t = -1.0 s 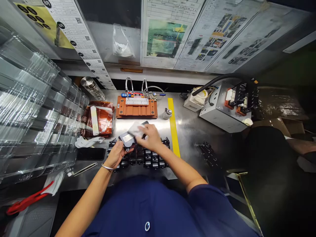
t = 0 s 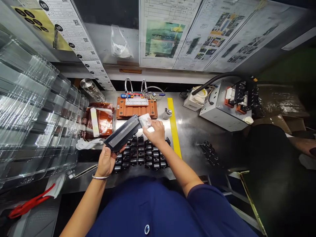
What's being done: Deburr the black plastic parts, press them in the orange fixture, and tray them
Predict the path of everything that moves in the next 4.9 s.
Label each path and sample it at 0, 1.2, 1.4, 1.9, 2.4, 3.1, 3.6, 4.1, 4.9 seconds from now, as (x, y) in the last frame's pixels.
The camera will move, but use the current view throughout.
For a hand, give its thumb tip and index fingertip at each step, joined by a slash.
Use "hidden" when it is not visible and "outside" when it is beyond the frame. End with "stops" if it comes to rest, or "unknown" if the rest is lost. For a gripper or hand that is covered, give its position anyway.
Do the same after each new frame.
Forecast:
black plastic part with silver strip: (122, 134) (116, 142) (117, 145) (107, 145) (62, 158) outside outside outside outside
left hand: (107, 146)/(116, 137) (94, 156)/(107, 147) (95, 161)/(107, 150) (87, 164)/(95, 157) (41, 187)/(43, 175) outside outside outside unknown
right hand: (140, 132)/(142, 124) (140, 126)/(147, 122) (140, 126)/(148, 121) (141, 127)/(147, 121) (142, 122)/(147, 117) (148, 133)/(152, 131) outside outside unknown

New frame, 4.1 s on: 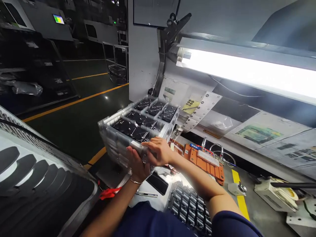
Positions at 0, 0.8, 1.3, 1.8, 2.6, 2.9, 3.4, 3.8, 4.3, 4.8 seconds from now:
black plastic part with silver strip: (144, 104) (138, 110) (124, 151) hidden hidden hidden hidden hidden hidden hidden
clear tray filled with black parts: (141, 122) (133, 132) (135, 226) hidden hidden hidden hidden hidden hidden hidden
left hand: (149, 163)/(134, 151) (120, 169)/(125, 158) unknown
right hand: (147, 153)/(141, 147) (135, 202)/(131, 187) (196, 144)/(192, 141) outside unknown

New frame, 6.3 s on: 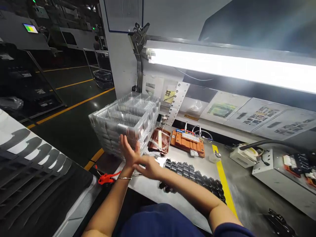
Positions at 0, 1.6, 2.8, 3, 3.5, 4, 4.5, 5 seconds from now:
clear plastic compartment tray: (126, 111) hidden (119, 110) (121, 111) (144, 105) stops
cream rectangular block: (160, 140) (160, 140) (160, 139) (161, 139) (161, 139) (170, 145) stops
left hand: (138, 143)/(126, 136) (141, 143)/(127, 136) (123, 119)/(125, 122) (137, 137)/(136, 129) (160, 149)/(158, 144) (164, 145)/(158, 138) (164, 143)/(161, 142) (159, 149)/(160, 147)

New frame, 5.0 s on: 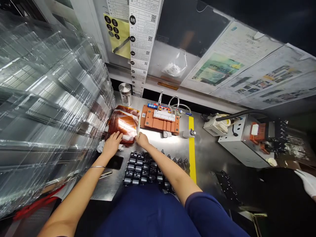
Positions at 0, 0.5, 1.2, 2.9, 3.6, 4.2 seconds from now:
amber film strip: hidden hidden hidden (129, 135) (157, 140) (185, 142)
clear backing strip: hidden hidden hidden (127, 137) (122, 137) (121, 130)
left hand: (119, 140)/(122, 135) (116, 137)/(119, 135) (115, 138)/(119, 137) (129, 149)/(131, 148) (113, 134)/(115, 134) (124, 134)/(120, 128)
right hand: (136, 136)/(137, 135) (136, 137)/(136, 137) (140, 132)/(139, 134) (128, 147)/(127, 149) (172, 141)/(171, 143) (190, 150)/(186, 149)

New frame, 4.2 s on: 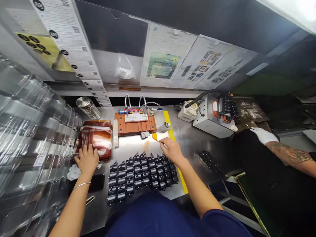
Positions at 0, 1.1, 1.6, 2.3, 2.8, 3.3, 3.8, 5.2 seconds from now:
amber film strip: (156, 137) (150, 139) (139, 125) (137, 119) (137, 119) (138, 119) (137, 119) hidden
left hand: (96, 149)/(91, 145) (163, 119)/(159, 121) (131, 124)/(128, 126) (129, 118)/(124, 121) (130, 118)/(124, 121) (130, 119)/(125, 121) (111, 131)/(104, 130) (134, 125)/(134, 122)
right hand: (161, 143)/(158, 143) (157, 132)/(154, 133) (150, 122)/(151, 123) (148, 120)/(149, 121) (148, 120)/(150, 121) (148, 120)/(149, 121) (163, 141)/(165, 139) (156, 117)/(157, 113)

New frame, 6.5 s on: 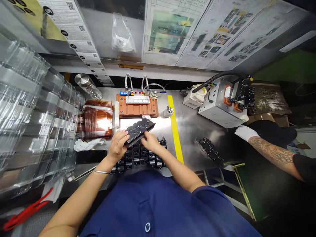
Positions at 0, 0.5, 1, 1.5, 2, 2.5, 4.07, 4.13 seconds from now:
black ribbed plastic part: (139, 130) (60, 149) hidden hidden hidden hidden hidden hidden
amber film strip: hidden hidden hidden (93, 129) (95, 125) (98, 122) (154, 124) (153, 120)
right hand: (141, 139)/(138, 137) (129, 143)/(126, 139) (97, 139)/(92, 129) (102, 132)/(101, 132) (102, 133)/(100, 133) (100, 129)/(101, 131) (158, 125)/(155, 125) (158, 125)/(155, 126)

